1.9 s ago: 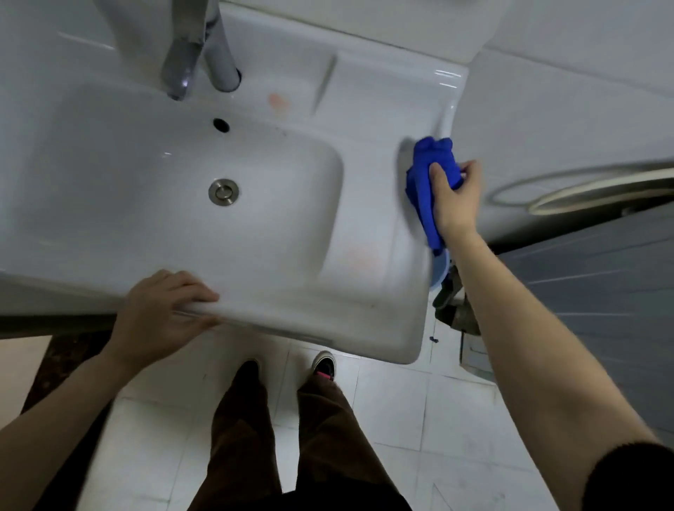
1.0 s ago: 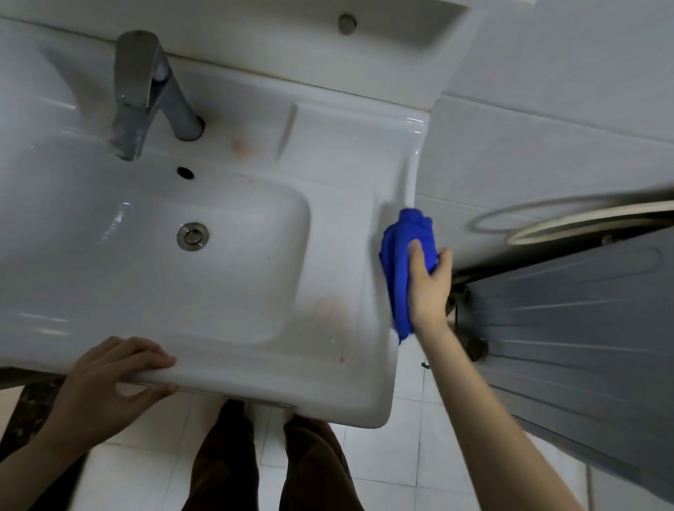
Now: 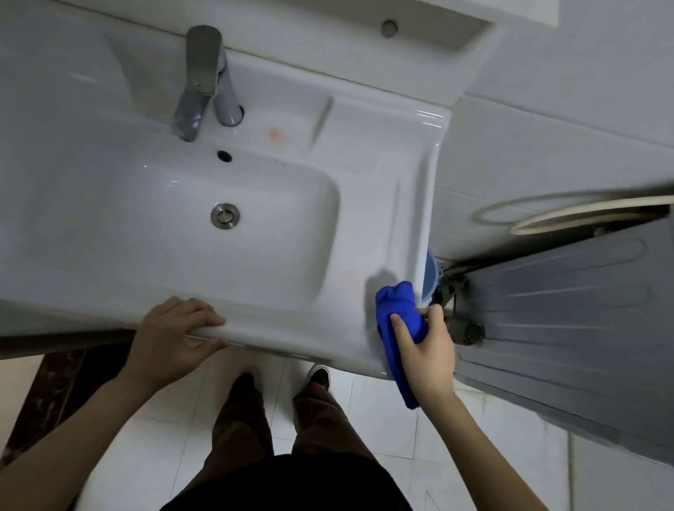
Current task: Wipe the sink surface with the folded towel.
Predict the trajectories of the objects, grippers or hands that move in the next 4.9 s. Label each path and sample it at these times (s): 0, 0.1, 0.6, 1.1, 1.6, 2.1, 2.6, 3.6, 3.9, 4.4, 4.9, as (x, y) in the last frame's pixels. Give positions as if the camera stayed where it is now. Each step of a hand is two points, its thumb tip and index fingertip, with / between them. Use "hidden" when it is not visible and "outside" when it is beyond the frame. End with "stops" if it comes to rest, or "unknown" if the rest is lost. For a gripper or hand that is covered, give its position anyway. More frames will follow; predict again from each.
blue towel: (398, 329) (380, 323) (344, 198) (341, 204) (324, 269) (402, 159) (389, 257) (282, 316) (374, 318) (372, 216) (319, 265)
right hand: (395, 317)/(412, 325) (377, 315)/(394, 316) (337, 197)/(357, 198) (336, 202)/(355, 197) (320, 270)/(334, 265) (406, 159)/(418, 144) (389, 257)/(401, 256) (278, 311)/(297, 314) (370, 328)/(389, 328) (374, 218)/(392, 219) (320, 270)/(329, 260)

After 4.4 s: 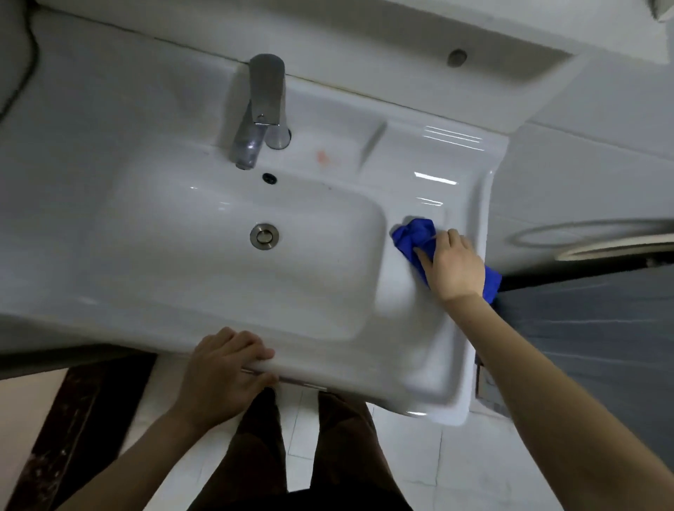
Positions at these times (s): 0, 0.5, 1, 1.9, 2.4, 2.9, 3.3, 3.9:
blue towel: (421, 245) (366, 296) (381, 242) (365, 148) (305, 137) (300, 144) (333, 185) (314, 284)
left hand: (276, 375)/(269, 358) (279, 376)/(269, 359) (278, 377)/(272, 359) (233, 329)/(228, 325) (230, 330)/(232, 319) stops
right hand: (424, 248)/(443, 249) (367, 301)/(377, 290) (381, 241)/(394, 234) (361, 152)/(374, 142) (303, 134)/(311, 122) (298, 144)/(310, 141) (345, 197)/(333, 185) (309, 282)/(319, 277)

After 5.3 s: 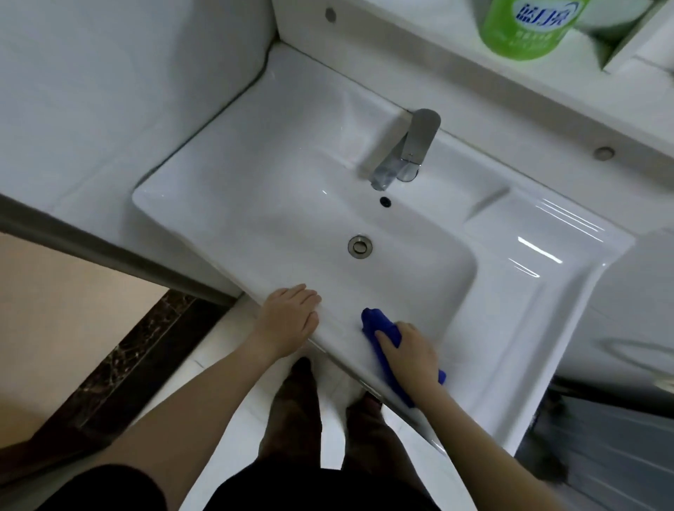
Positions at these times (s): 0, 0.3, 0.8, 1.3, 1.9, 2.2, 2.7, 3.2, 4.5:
blue towel: (384, 342) (371, 319) (380, 309) (337, 289) (375, 150) (347, 154) (362, 185) (367, 172) (281, 211)
left hand: (312, 313)/(313, 307) (313, 314)/(314, 305) (313, 314)/(314, 302) (299, 253)/(313, 231) (265, 173)/(273, 153) stops
right hand: (380, 329)/(391, 341) (367, 306)/(376, 321) (377, 304)/(391, 304) (330, 278)/(333, 284) (376, 146)/(385, 155) (347, 150)/(354, 161) (369, 176)/(382, 183) (353, 174)/(367, 172) (276, 207)/(284, 210)

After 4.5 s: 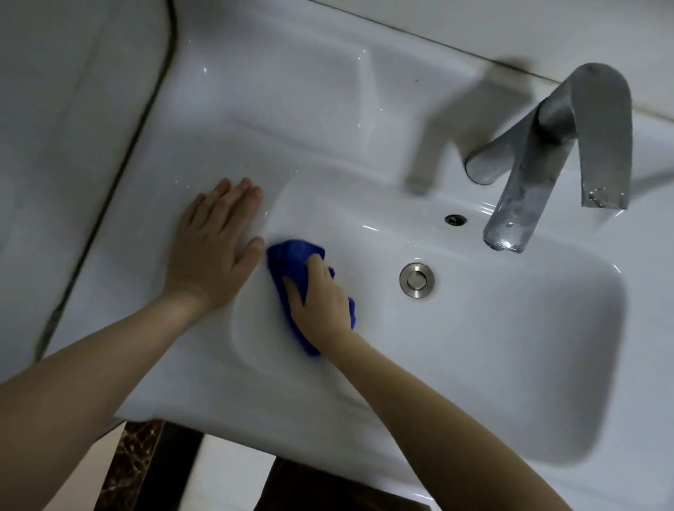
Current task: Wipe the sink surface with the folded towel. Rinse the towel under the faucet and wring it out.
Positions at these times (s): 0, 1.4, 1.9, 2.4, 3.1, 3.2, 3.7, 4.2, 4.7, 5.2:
blue towel: (298, 280) (353, 331) (471, 407) (532, 371) (532, 352) (512, 333) (422, 270) (446, 289) (423, 268) (440, 311)
chrome faucet lever: (603, 135) (603, 135) (603, 135) (603, 135) (618, 112) stops
left hand: (256, 235)/(251, 188) (255, 238)/(252, 190) (255, 240)/(253, 193) (401, 208)/(410, 173) (653, 141)/(640, 173) (639, 127)/(617, 173) (448, 241)/(447, 251) (447, 244)/(444, 247) (430, 266)/(435, 285) (439, 270)/(447, 289)
right hand: (289, 278)/(302, 276) (351, 327)/(364, 317) (466, 383)/(472, 390) (552, 332)/(542, 342) (557, 315)/(543, 328) (541, 297)/(514, 307) (454, 238)/(424, 240) (479, 263)/(460, 259) (424, 255)/(425, 293) (459, 266)/(464, 281)

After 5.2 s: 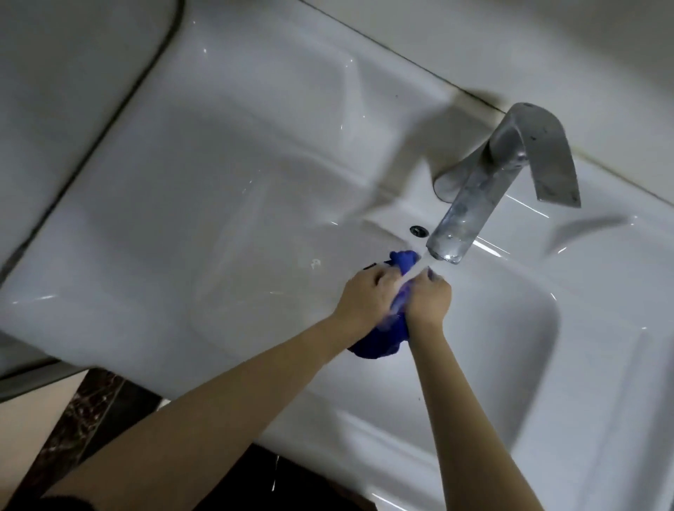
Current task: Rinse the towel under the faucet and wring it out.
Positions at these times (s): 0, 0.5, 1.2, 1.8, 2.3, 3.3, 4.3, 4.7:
blue towel: (390, 313) (373, 280) (378, 301) (375, 304) (391, 311) (372, 311) stops
left hand: (395, 275)/(398, 293) (379, 255)/(388, 272) (373, 236)/(364, 258) (374, 279)/(387, 292) (380, 284)/(390, 301) (375, 270)/(379, 279) (368, 261)/(379, 282) (369, 263)/(378, 277)
right hand: (416, 275)/(416, 289) (382, 250)/(377, 271) (403, 284)/(399, 311) (383, 239)/(375, 266) (390, 260)/(394, 272) (385, 265)/(376, 292) (384, 278)/(378, 307) (385, 275)/(382, 306)

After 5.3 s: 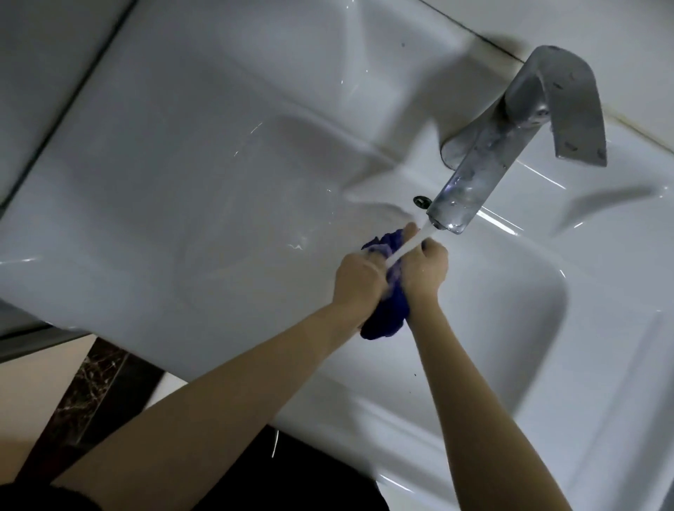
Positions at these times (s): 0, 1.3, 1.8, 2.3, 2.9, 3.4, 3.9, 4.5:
blue towel: (390, 292) (382, 285) (360, 277) (384, 296) (314, 289) (336, 304) (367, 347) (448, 482)
chrome faucet lever: (573, 104) (573, 104) (573, 104) (573, 104) (590, 91) (616, 123) stops
left hand: (379, 247)/(390, 267) (380, 234)/(379, 261) (357, 231)/(364, 242) (398, 259)/(404, 274) (311, 212)/(307, 245) (333, 173)/(331, 244) (444, 234)/(429, 282) (369, 341)/(536, 354)
right hand: (409, 240)/(403, 258) (405, 248)/(397, 274) (368, 251)/(361, 289) (412, 242)/(401, 270) (563, 180)/(639, 107) (539, 249)/(518, 232) (397, 320)/(360, 274) outside/(317, 489)

